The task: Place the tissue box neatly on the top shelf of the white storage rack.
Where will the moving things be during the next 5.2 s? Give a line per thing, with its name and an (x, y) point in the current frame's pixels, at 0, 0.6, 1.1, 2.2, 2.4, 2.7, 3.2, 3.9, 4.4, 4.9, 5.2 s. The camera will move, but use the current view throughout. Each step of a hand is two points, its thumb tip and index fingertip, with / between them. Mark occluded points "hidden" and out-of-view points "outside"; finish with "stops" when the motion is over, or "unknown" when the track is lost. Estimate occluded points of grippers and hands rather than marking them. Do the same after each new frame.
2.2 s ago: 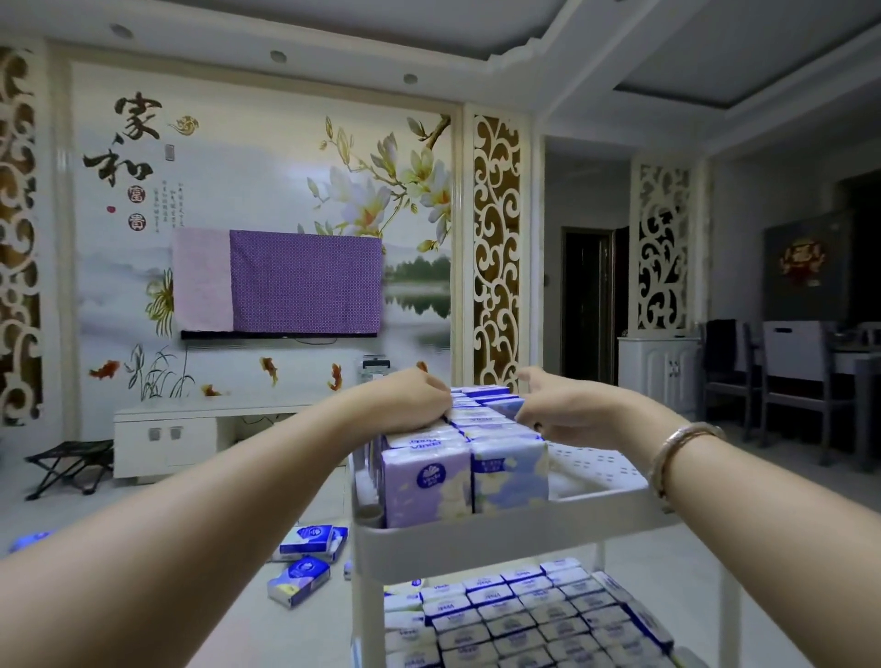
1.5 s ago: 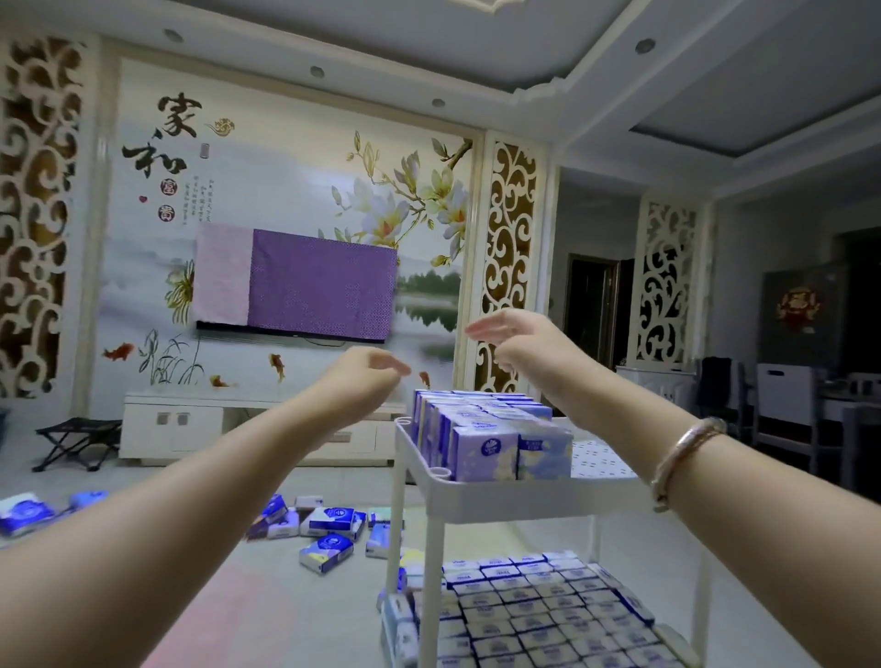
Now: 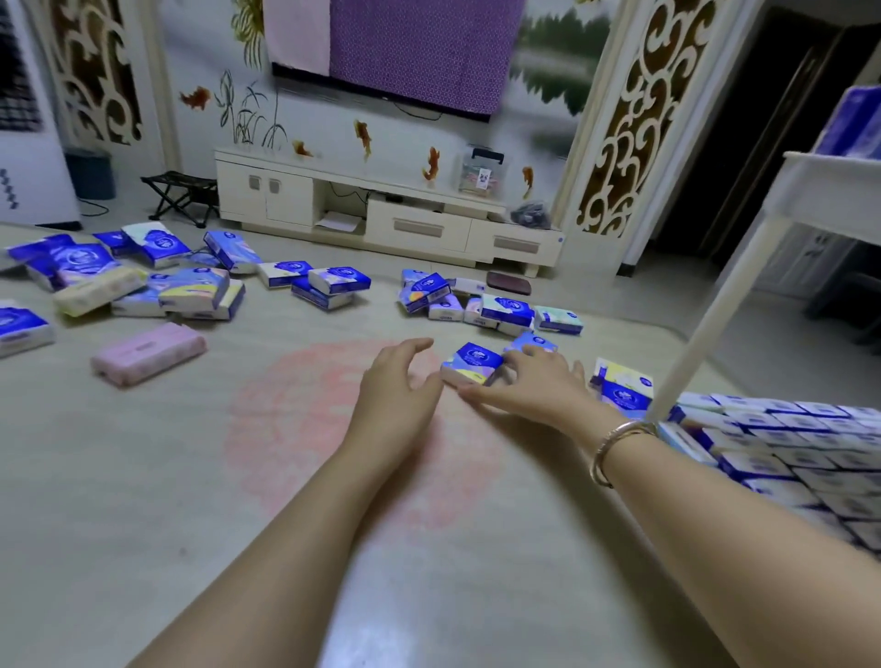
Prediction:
blue and pastel tissue pack: (472, 365) (432, 371) hidden outside outside outside outside outside outside hidden hidden
light blue tissue pack: (533, 346) (533, 346) (533, 346) (780, 47) outside outside outside outside outside hidden hidden
dark blue tissue pack: (626, 398) (579, 392) (538, 386) hidden hidden hidden hidden outside outside hidden hidden
left hand: (433, 371)/(436, 336) (448, 397)/(430, 342) (494, 395)/(457, 358) unknown
right hand: (457, 386)/(494, 377) (544, 386)/(589, 363) (527, 392)/(545, 360) unknown

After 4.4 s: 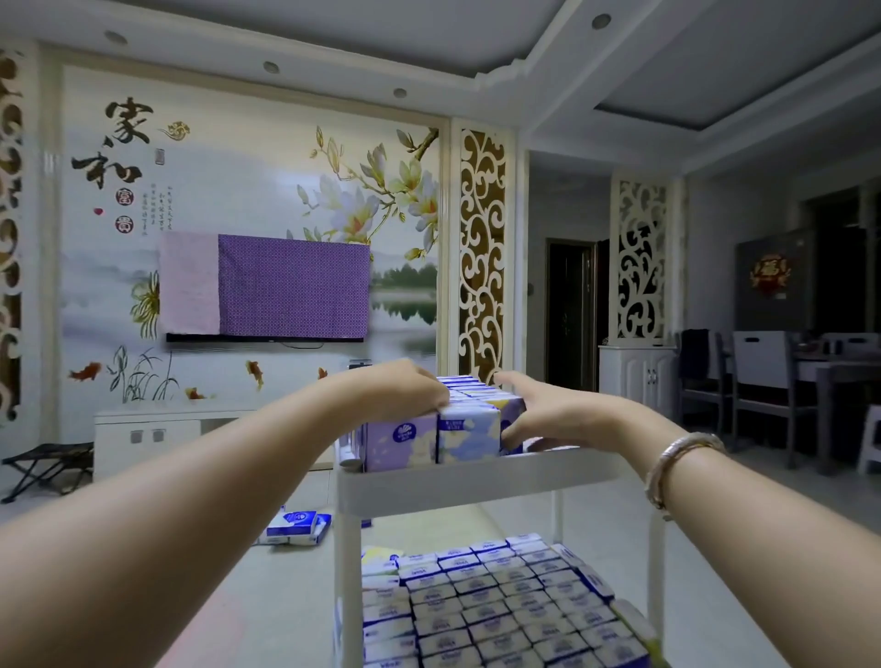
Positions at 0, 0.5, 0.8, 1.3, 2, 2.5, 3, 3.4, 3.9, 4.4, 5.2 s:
pink tissue pack: outside outside outside outside outside outside (57, 442) (240, 374) (332, 395) (348, 415) (343, 414)
pair of blue and yellow tissue packs: outside outside outside outside outside (56, 577) (130, 441) (323, 373) (504, 347) (535, 377) (522, 428)
left hand: (441, 393)/(436, 414) (319, 370)/(338, 377) (79, 506)/(109, 509) outside outside outside (136, 456)/(132, 412) (301, 386)/(290, 347) (336, 401)/(312, 336) (350, 412)/(362, 388) (412, 368)/(421, 377)
right hand: (500, 449)/(481, 393) (403, 373)/(359, 330) (135, 478)/(102, 446) (11, 630)/(2, 599) outside (27, 571)/(39, 578) (121, 373)/(136, 447) (303, 367)/(335, 337) (503, 343)/(512, 315) (543, 374)/(527, 339) (511, 427)/(471, 379)

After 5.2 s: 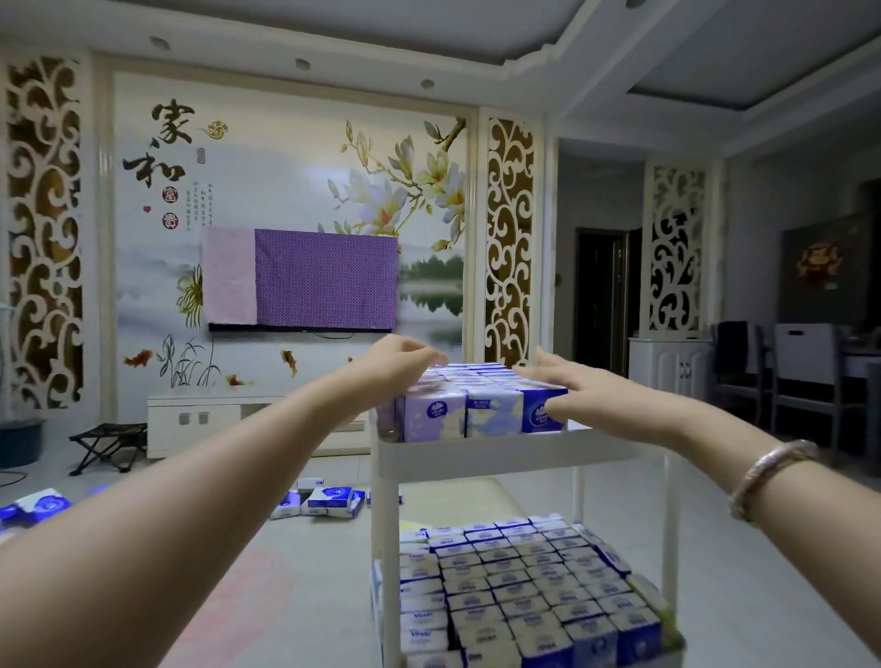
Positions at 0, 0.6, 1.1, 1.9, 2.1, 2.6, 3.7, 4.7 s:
blue and orange tissue pack: (267, 497) (267, 497) (267, 497) (265, 510) (227, 553) (159, 603) (366, 321) (500, 306)
lavender tissue pack: (286, 505) (286, 505) (286, 505) (282, 532) (251, 556) (198, 600) (400, 311) (520, 304)
white and purple tissue pack: hidden hidden hidden (286, 501) (261, 531) (222, 558) (424, 312) (540, 299)
sky blue tissue pack: (269, 486) (269, 486) (269, 486) (260, 503) (233, 532) (166, 587) (221, 598) (221, 598)
left hand: (443, 354)/(451, 363) (93, 496)/(136, 490) (157, 545)/(169, 514) (277, 503)/(275, 509) (255, 559)/(248, 542) (212, 603)/(181, 605) (371, 258)/(382, 267) (473, 265)/(504, 305)
right hand: (533, 408)/(496, 365) (194, 471)/(198, 456) (257, 513)/(269, 490) (291, 506)/(285, 497) (270, 539)/(261, 523) (236, 570)/(217, 549) (400, 304)/(404, 293) (504, 325)/(537, 285)

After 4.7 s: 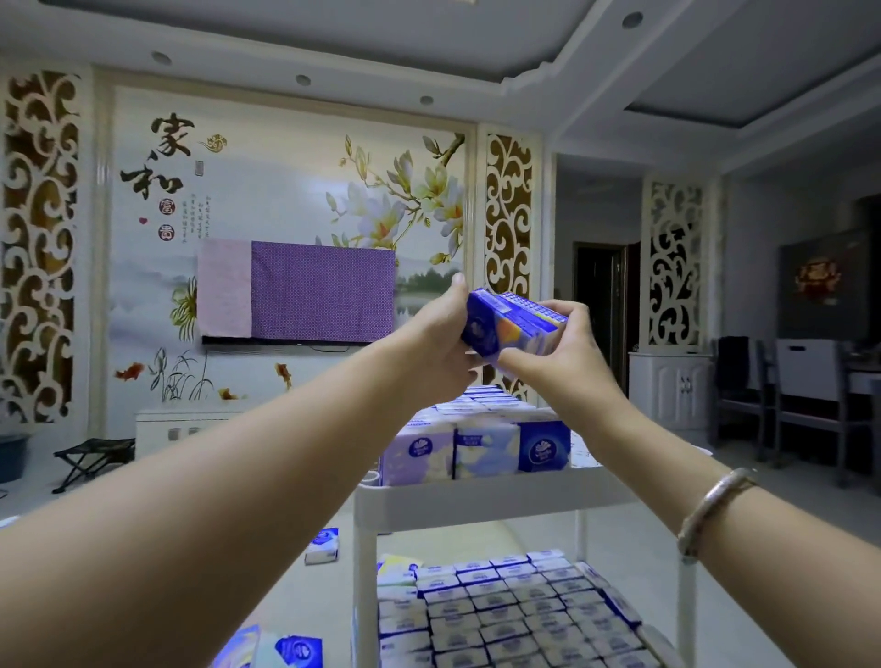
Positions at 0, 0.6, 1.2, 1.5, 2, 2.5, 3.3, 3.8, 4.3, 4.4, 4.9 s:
blue and orange tissue pack: (493, 326) (518, 388) (527, 401) hidden hidden hidden hidden hidden hidden hidden hidden
lavender tissue pack: (516, 324) (527, 388) (533, 399) hidden hidden hidden hidden hidden hidden hidden hidden
white and purple tissue pack: (538, 318) (532, 384) (524, 392) hidden hidden hidden hidden hidden hidden hidden hidden
blue and white tissue pack: outside outside outside outside outside outside outside outside (116, 475) (165, 434) (380, 305)
yellow tissue pack: outside outside outside outside outside outside outside outside (123, 511) (168, 475) (427, 321)
pale blue tissue pack: outside outside outside outside outside outside outside (14, 652) (205, 478) (249, 444) (475, 311)
left hand: (463, 281)/(499, 324) (501, 398)/(488, 386) (495, 391)/(489, 395) (467, 349)/(473, 352) (77, 477)/(111, 478) outside outside outside (133, 516)/(153, 439) (189, 475)/(209, 419) (428, 290)/(407, 273)
right hand: (497, 347)/(534, 303) (522, 415)/(508, 364) (513, 431)/(524, 370) (542, 389)/(520, 344) (163, 408)/(145, 394) outside outside outside (128, 527)/(130, 472) (178, 488)/(180, 423) (447, 281)/(467, 280)

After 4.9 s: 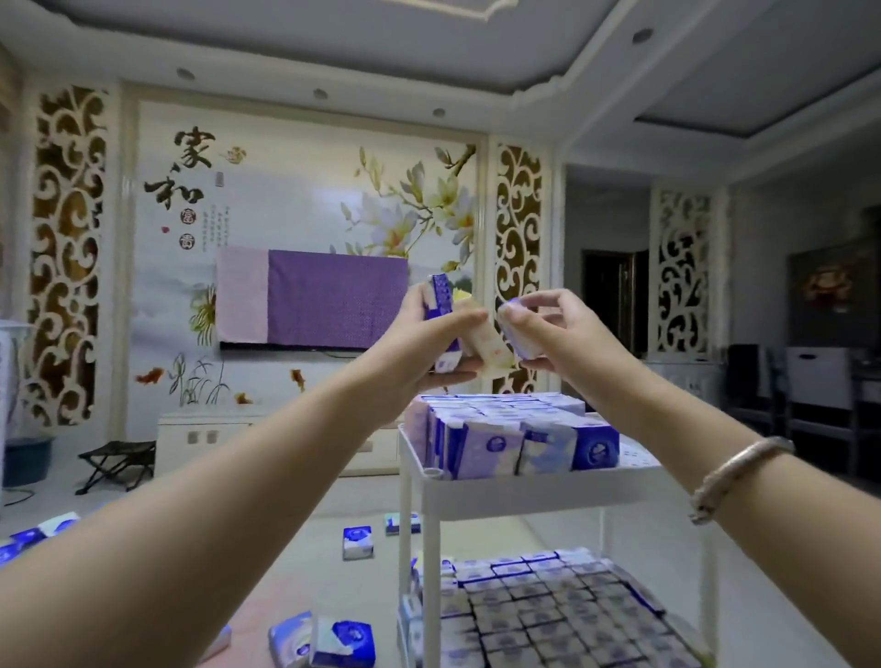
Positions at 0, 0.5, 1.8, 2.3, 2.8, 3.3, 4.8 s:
blue and white tissue pack: (440, 322) (511, 343) (609, 429) hidden hidden hidden hidden
yellow tissue pack: (483, 337) (540, 378) (526, 377) (479, 343) (397, 386) (422, 425) (419, 420)
pale blue tissue pack: (520, 328) (613, 434) hidden hidden hidden hidden hidden
left hand: (486, 311)/(463, 295) (551, 360)/(517, 342) (544, 359)/(517, 357) (498, 326)/(467, 321) (410, 374)/(397, 361) (423, 442)/(429, 394) (229, 637)/(221, 622)
right hand: (503, 304)/(514, 301) (571, 408)/(584, 429) (589, 420)/(596, 406) (601, 393)/(587, 367) (443, 404)/(443, 416) (438, 407)/(431, 416) (279, 645)/(298, 605)

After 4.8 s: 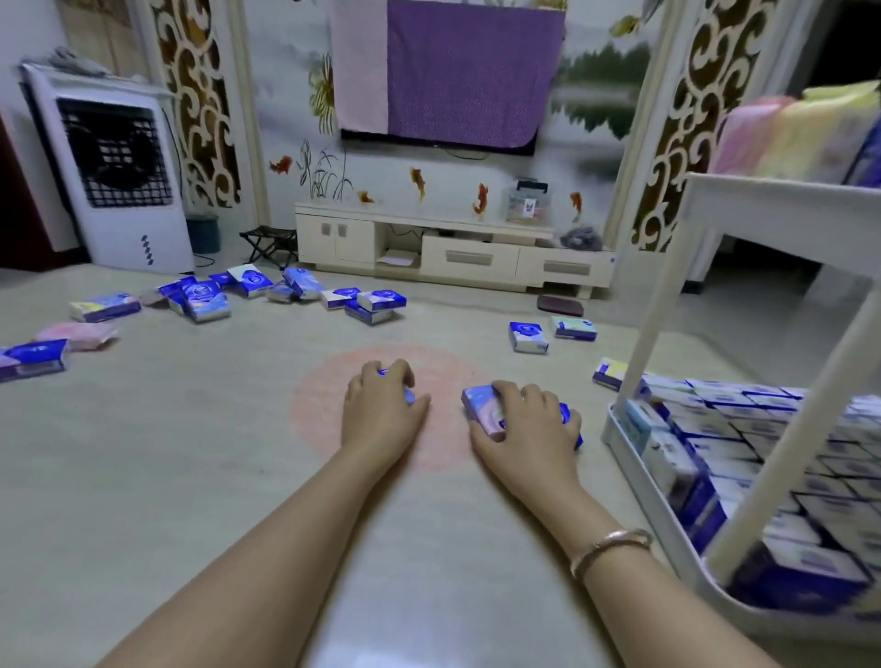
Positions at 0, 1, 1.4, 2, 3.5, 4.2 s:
sky blue tissue pack: (395, 386) (436, 399) (461, 414) (609, 181) outside outside
blue and pink tissue pack: (483, 410) (448, 387) (476, 407) (573, 199) outside outside
blue and mint tissue pack: (562, 421) (503, 397) (494, 386) (586, 185) outside outside
left hand: (423, 396)/(412, 381) (444, 357)/(455, 345) (483, 356)/(508, 364) (536, 172)/(598, 170) outside outside
right hand: (479, 416)/(494, 384) (512, 374)/(518, 406) (518, 364)/(505, 400) (546, 249)/(572, 183) outside outside

